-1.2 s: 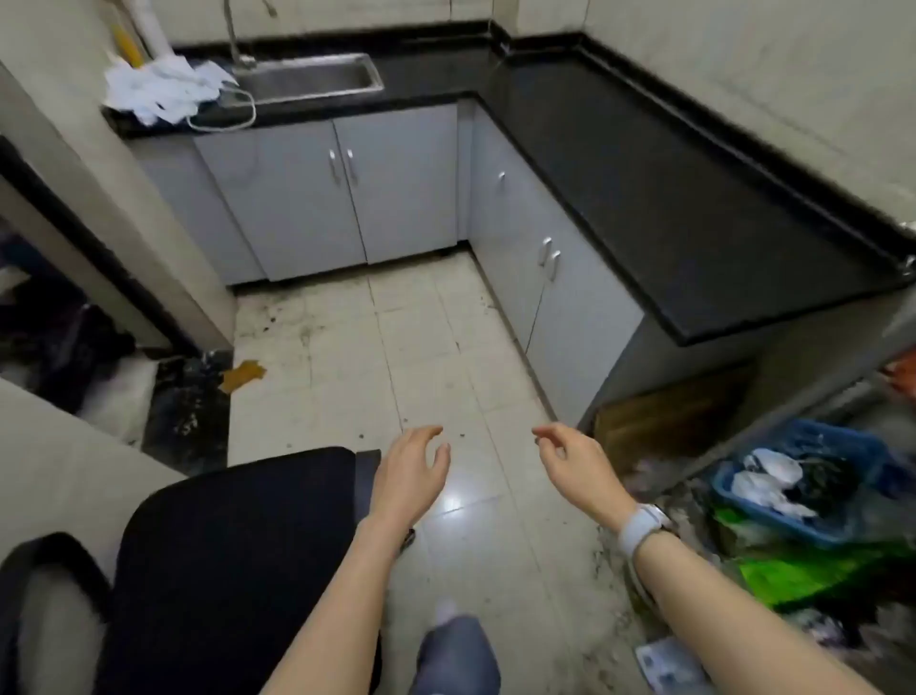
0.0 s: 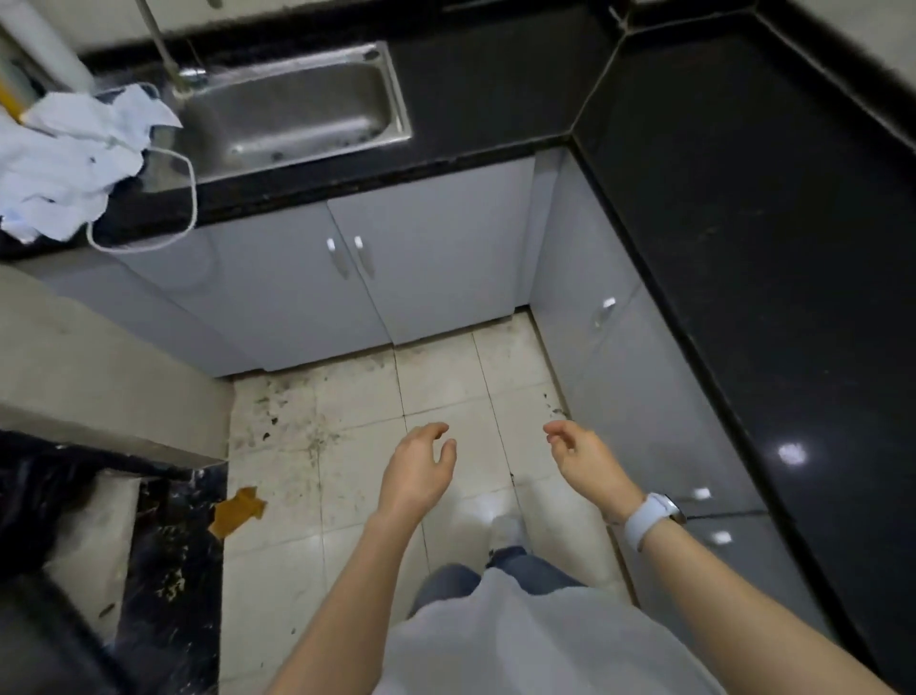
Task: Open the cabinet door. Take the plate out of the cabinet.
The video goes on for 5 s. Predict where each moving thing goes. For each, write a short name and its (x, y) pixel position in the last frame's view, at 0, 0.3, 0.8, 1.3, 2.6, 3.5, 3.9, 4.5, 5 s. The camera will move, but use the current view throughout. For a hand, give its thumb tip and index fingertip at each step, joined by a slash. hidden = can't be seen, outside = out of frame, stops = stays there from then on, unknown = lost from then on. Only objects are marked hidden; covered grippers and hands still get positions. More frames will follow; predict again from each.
grey cabinet door: (575, 287) (575, 287) (575, 287) (577, 285) (504, 219) (493, 250) stops
white plate with red patterned rim: hidden hidden hidden hidden (593, 206) (631, 272) (594, 270) (519, 248) (649, 382)
left hand: (449, 441)/(444, 426) (449, 314)/(447, 307) (546, 229)/(554, 233) (599, 320)/(611, 310) (463, 221)/(481, 200) (559, 300)/(585, 281) (531, 285)/(537, 287) (514, 282)/(525, 284) (644, 391)/(663, 392)
right hand: (556, 440)/(543, 433) (546, 316)/(541, 311) (588, 290)/(595, 303) (623, 343)/(652, 364) (489, 296)/(487, 289) (609, 297)/(614, 291) (570, 311)/(578, 311) (500, 336)/(506, 341) (633, 465)/(628, 482)

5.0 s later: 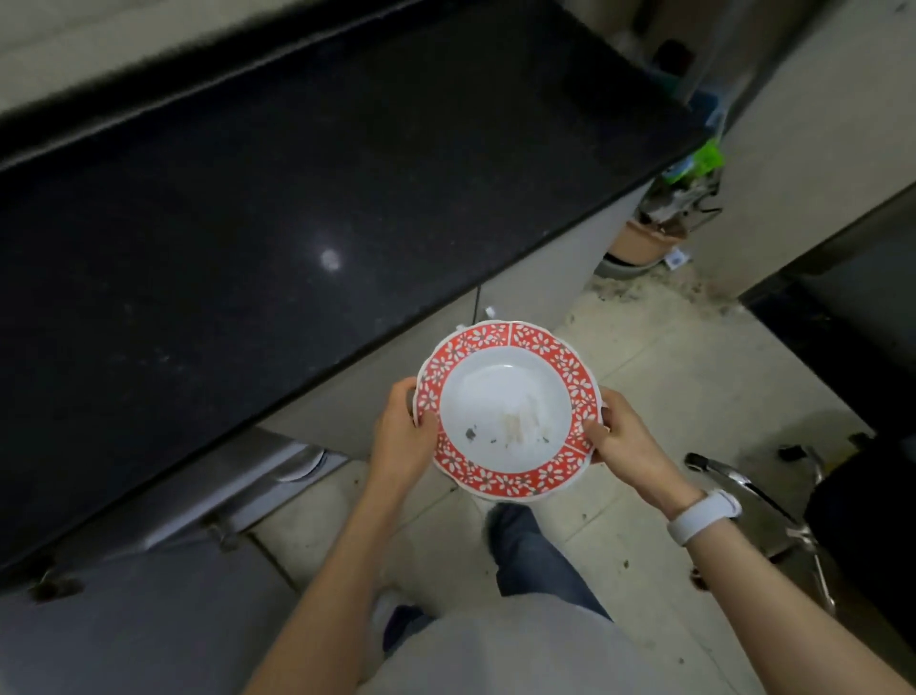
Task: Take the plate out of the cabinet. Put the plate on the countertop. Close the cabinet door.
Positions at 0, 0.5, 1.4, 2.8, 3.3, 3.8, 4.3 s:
grey cabinet door: (143, 628) (143, 628) (143, 628) (143, 628) (143, 628) (143, 628) (162, 608)
white plate with red patterned rim: (507, 410) (666, 174) outside outside hidden hidden hidden
left hand: (438, 400)/(426, 380) (572, 193)/(552, 183) (496, 18)/(479, 9) (500, 203)/(479, 201) (492, 500)/(461, 497) outside outside
right hand: (564, 403)/(555, 400) (704, 216)/(689, 209) outside (572, 164)/(551, 164) (528, 400)/(509, 409) outside outside

